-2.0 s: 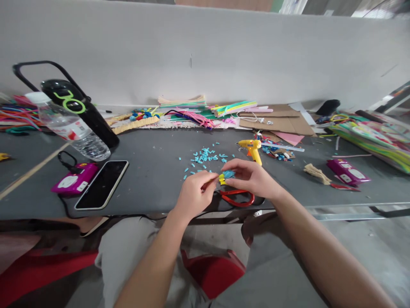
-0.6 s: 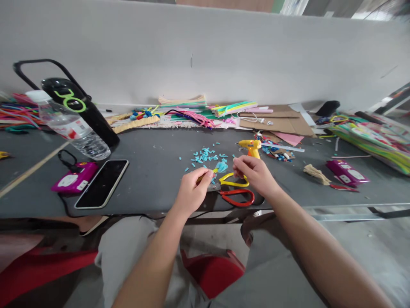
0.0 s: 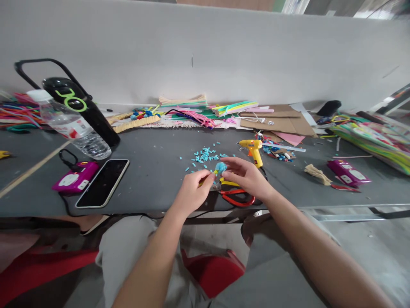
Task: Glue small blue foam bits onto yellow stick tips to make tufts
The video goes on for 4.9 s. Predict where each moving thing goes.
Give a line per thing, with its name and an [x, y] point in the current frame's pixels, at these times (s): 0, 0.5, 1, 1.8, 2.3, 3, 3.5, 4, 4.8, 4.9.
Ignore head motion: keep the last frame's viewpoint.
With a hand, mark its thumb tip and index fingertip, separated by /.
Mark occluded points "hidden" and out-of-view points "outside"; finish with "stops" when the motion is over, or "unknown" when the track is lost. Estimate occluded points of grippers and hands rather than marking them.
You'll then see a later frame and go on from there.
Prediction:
yellow stick with blue foam tuft: [218, 170] [197, 159] [197, 161] [203, 163] [203, 163] [205, 164] [194, 158] [184, 154] [177, 152] [177, 152]
yellow hot glue gun: [254, 148] [254, 148] [252, 158] [234, 168] [234, 168] [239, 166] [255, 148] stops
left hand: [214, 173]/[213, 185] [197, 164]/[199, 169] [196, 167]/[196, 175] [202, 169]/[200, 179] [201, 169]/[199, 179] [201, 170]/[200, 181] [192, 163]/[194, 169] [183, 160]/[186, 163] [177, 157]/[180, 161] [177, 157]/[181, 161]
right hand: [223, 173]/[221, 164] [249, 156]/[262, 160] [241, 164]/[241, 169] [226, 177]/[221, 173] [227, 178]/[221, 174] [230, 175]/[226, 173] [246, 153]/[251, 159] [258, 164]/[272, 164] [201, 160]/[198, 155] [202, 159]/[198, 155]

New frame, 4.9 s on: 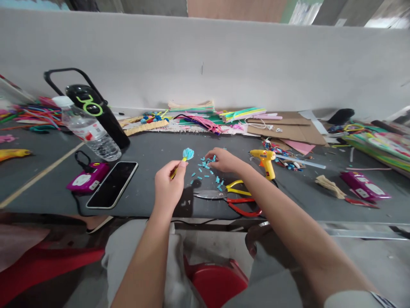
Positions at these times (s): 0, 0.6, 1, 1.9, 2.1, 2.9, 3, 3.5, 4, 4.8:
yellow stick with blue foam tuft: [186, 157] [188, 158] [191, 159] [216, 167] [215, 166] [215, 165] [217, 167] [216, 170] [218, 171] [219, 173]
small blue foam bit: hidden hidden [202, 168] [217, 179] [216, 179] [217, 179] [217, 181] [224, 171] [223, 173] hidden
left hand: [186, 163]/[189, 166] [188, 164]/[191, 168] [191, 165]/[194, 168] [215, 175]/[214, 184] [214, 172]/[213, 183] [214, 174]/[214, 184] [214, 174]/[214, 184] [214, 176]/[214, 181] [216, 178]/[217, 180] [216, 179]/[217, 184]
right hand: [209, 165]/[205, 160] [199, 162]/[199, 163] [202, 172]/[203, 171] [215, 182]/[226, 175] [217, 181]/[227, 177] [220, 181]/[220, 185] [221, 180]/[221, 184] [225, 175]/[224, 176] [224, 173]/[226, 177] [228, 172]/[232, 171]

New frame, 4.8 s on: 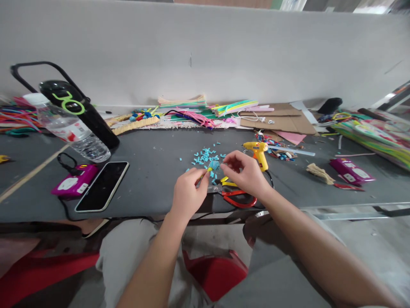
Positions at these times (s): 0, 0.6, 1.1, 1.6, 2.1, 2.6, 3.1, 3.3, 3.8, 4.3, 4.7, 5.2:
yellow stick with blue foam tuft: [212, 168] [212, 168] [212, 169] [212, 168] [213, 170] [213, 170] [207, 166] stops
yellow hot glue gun: [258, 150] [258, 150] [258, 150] [258, 150] [258, 150] [258, 150] [258, 150] [258, 150] [255, 142] [246, 155] [237, 168] [237, 168]
right hand: [221, 166]/[225, 165] [220, 170]/[218, 169] [219, 169]/[216, 168] [224, 166]/[221, 163] [219, 169]/[218, 169] [219, 170]/[218, 170] [240, 168]/[260, 175] [258, 157]/[270, 163] [250, 151]/[249, 151] unknown

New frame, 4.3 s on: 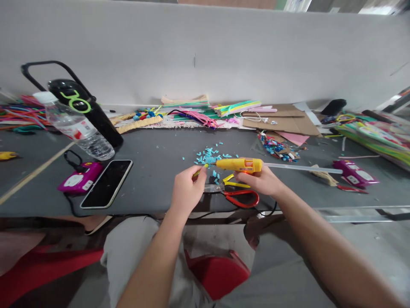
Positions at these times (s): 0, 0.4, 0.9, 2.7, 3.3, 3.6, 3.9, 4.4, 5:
yellow stick with blue foam tuft: [208, 163] [207, 163] [208, 164] [198, 159] [207, 162] [209, 159] [217, 160] stops
yellow hot glue gun: [249, 154] [240, 168] [241, 167] [259, 150] stops
small blue foam bit: hidden hidden hidden hidden hidden [228, 160] [218, 171] [217, 171] [223, 167]
left hand: [206, 169]/[207, 177] [205, 170]/[206, 178] [205, 169]/[206, 178] [196, 165]/[198, 171] [205, 168]/[206, 173] [209, 166]/[209, 170] [216, 168]/[217, 173] stops

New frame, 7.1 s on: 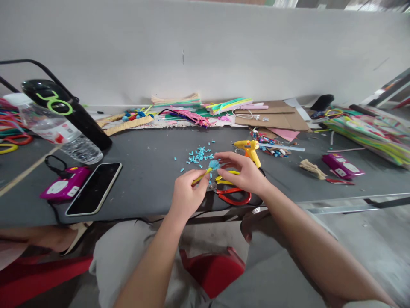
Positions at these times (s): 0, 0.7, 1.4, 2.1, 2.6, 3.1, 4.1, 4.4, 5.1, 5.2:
yellow stick with blue foam tuft: [211, 168] [212, 172] [213, 172] [213, 168] [208, 166] [207, 176] [201, 174] [188, 164] [207, 161] [208, 160]
left hand: [209, 175]/[211, 176] [213, 176]/[210, 179] [207, 179]/[210, 181] [208, 174]/[209, 177] [204, 171]/[206, 172] [208, 181]/[211, 177] [207, 180]/[206, 176] [195, 173]/[193, 174] [205, 170]/[206, 169] [206, 169]/[208, 169]
right hand: [219, 171]/[214, 157] [218, 174]/[214, 166] [220, 173]/[217, 167] [227, 160]/[226, 156] [224, 173]/[215, 155] [221, 188]/[210, 166] [244, 146]/[252, 167] [236, 160]/[254, 169] [204, 175]/[202, 173] [206, 171]/[204, 176]

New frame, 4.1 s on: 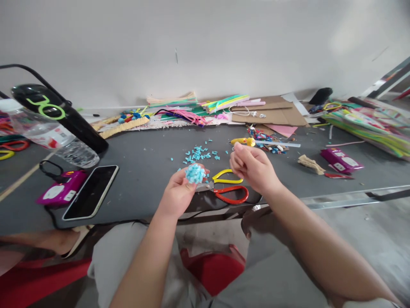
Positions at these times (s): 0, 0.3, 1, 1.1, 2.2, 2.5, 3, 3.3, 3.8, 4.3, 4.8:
yellow stick with blue foam tuft: [195, 175] [180, 165] [201, 162] [202, 161] [166, 150] [165, 148] [188, 153] [192, 156] [207, 166] stops
left hand: [200, 180]/[200, 177] [188, 174]/[186, 175] [199, 171]/[201, 169] [200, 170]/[203, 169] [173, 159]/[175, 160] [171, 158]/[175, 158] [188, 164]/[190, 165] [191, 167]/[194, 169] [201, 174]/[204, 176] stops
right hand: [236, 145]/[246, 166] [230, 159]/[249, 168] [198, 176]/[196, 174] [200, 172]/[199, 177] [247, 132]/[247, 148] [216, 163]/[224, 168] [213, 165]/[213, 162] [214, 160]/[214, 164] [214, 170]/[207, 154] [212, 168]/[208, 162] [212, 169]/[209, 163]

